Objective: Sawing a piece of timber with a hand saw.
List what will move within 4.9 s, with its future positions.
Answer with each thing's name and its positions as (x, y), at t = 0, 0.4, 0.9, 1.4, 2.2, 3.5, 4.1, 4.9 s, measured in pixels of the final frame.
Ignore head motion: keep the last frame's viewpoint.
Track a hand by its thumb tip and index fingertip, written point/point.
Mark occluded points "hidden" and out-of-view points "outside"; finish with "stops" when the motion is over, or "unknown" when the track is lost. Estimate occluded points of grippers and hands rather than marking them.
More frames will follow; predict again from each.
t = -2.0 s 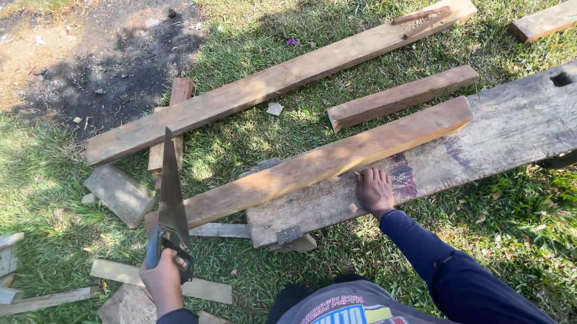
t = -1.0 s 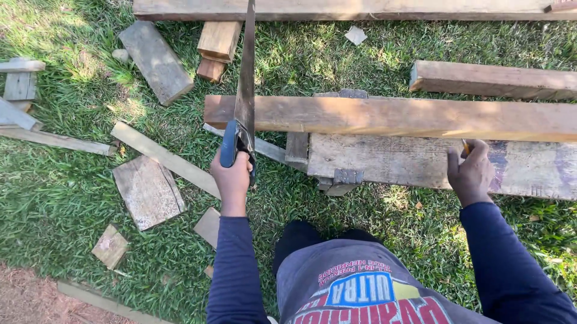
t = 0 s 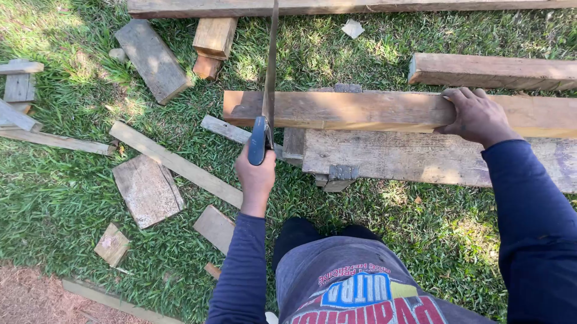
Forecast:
hand saw with dark blue handle: (270, 88) (273, 84) (285, 89) (318, 115) (324, 110) (326, 111) (304, 134) (301, 138)
long squared timber beam with a cut mark: (419, 112) (423, 112) (421, 111) (415, 108) (428, 106) (432, 105) (434, 116) (428, 125)
yellow pencil: (395, 91) (381, 88) (363, 84) (333, 83) hidden (420, 128) stops
left hand: (269, 148)/(264, 139) (271, 147)/(267, 139) (291, 156)/(278, 137) (320, 188)/(306, 166) (317, 186)/(307, 167) (319, 189)/(310, 170) (306, 219)/(294, 202) (303, 217)/(287, 195)
right hand: (435, 134)/(443, 95) (432, 133)/(446, 92) (356, 92)/(365, 82) (336, 88)/(342, 88) (336, 123)/(340, 113) (380, 126)/(401, 86) (389, 143)/(404, 111) (395, 152)/(402, 123)

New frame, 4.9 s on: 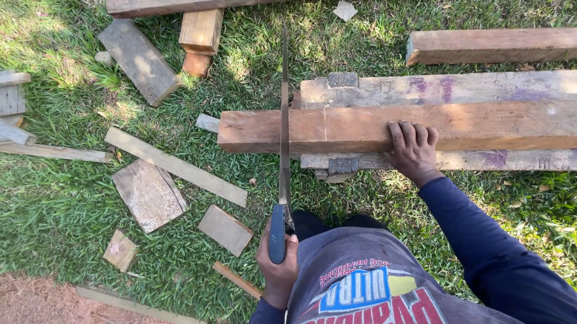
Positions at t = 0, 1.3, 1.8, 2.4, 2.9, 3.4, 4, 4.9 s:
hand saw with dark blue handle: (285, 151) (281, 95) (281, 96) (278, 89) (284, 94) (287, 98) (298, 101) (288, 101)
long squared timber beam with a cut mark: (419, 126) (431, 103) stops
yellow pencil: (410, 138) (410, 138) (471, 132) (483, 128) (489, 124) (484, 136) stops
left hand: (293, 236)/(274, 214) (281, 171)/(270, 148) (279, 168)/(269, 151) (277, 169)/(266, 154) (282, 172)/(270, 153) (296, 177)/(278, 152) (323, 186)/(301, 156) (302, 184)/(282, 160)
right hand: (385, 152)/(392, 123) (427, 145)/(432, 130) (472, 140)/(475, 137) (482, 131)/(492, 130) (474, 126)/(485, 126) (420, 145)/(441, 137) (412, 146)/(432, 140) (367, 112)/(379, 95)

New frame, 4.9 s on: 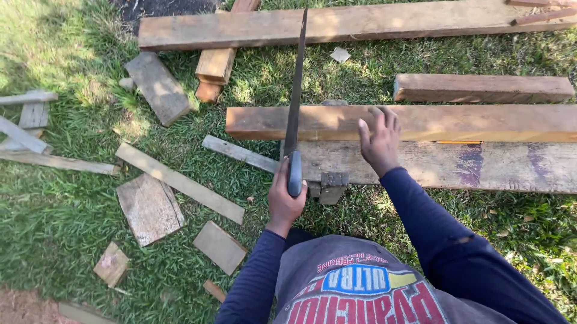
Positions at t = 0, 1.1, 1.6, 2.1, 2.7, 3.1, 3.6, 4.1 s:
hand saw with dark blue handle: (295, 108) (284, 110) (286, 113) (263, 115) (265, 90) (268, 78) stops
long squared timber beam with a cut mark: (417, 122) (407, 123) (406, 124) (389, 135) (393, 121) stops
left hand: (303, 183)/(287, 159) (285, 176)/(275, 157) (289, 177)/(275, 157) (270, 179)/(255, 161) (274, 144)/(264, 130) (275, 129)/(265, 115) (275, 131)/(265, 115) (275, 133)/(271, 124)
right hand: (361, 123)/(372, 109) (376, 146)/(391, 102) (382, 145)/(390, 110) (371, 149)/(372, 116) (356, 127)/(378, 105) (357, 124)/(379, 107) stops

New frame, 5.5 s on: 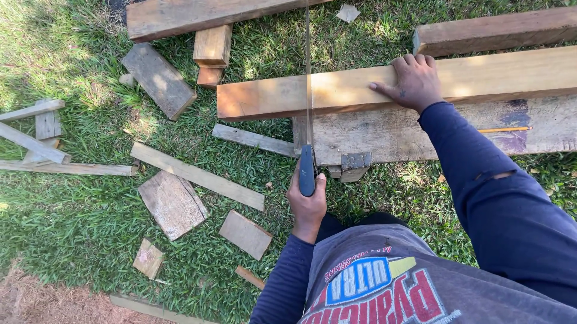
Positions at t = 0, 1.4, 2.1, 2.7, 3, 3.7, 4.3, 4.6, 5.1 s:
left hand: (323, 174)/(305, 156) (326, 175)/(309, 155) (328, 176)/(312, 154) (327, 176)/(311, 156) (328, 186)/(312, 164) (323, 173)/(309, 153) (326, 187)/(310, 164) (323, 168)/(309, 146) (325, 172)/(310, 151)
right hand: (371, 87)/(396, 70) (330, 122)/(330, 70) (321, 121)/(315, 70) (324, 120)/(315, 73) stops

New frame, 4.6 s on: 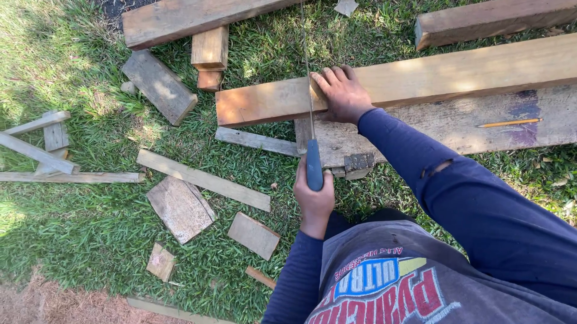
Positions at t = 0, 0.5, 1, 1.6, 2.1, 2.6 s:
hand saw with dark blue handle: (310, 97) (312, 102) (306, 94) (264, 118) (280, 102) (303, 76)
long squared timber beam with a cut mark: (411, 81) (412, 81) (414, 80) (423, 80) (423, 80) (448, 77)
left hand: (325, 172)/(310, 150) (327, 176)/(311, 155) (322, 171)/(305, 153) (297, 194)/(279, 180) (302, 173)/(281, 156) (323, 155)/(314, 121)
right hand: (326, 119)/(313, 73) (327, 117)/(313, 73) (326, 118)/(314, 71) (309, 102)/(304, 75) (358, 122)/(349, 100) (405, 72)/(423, 62)

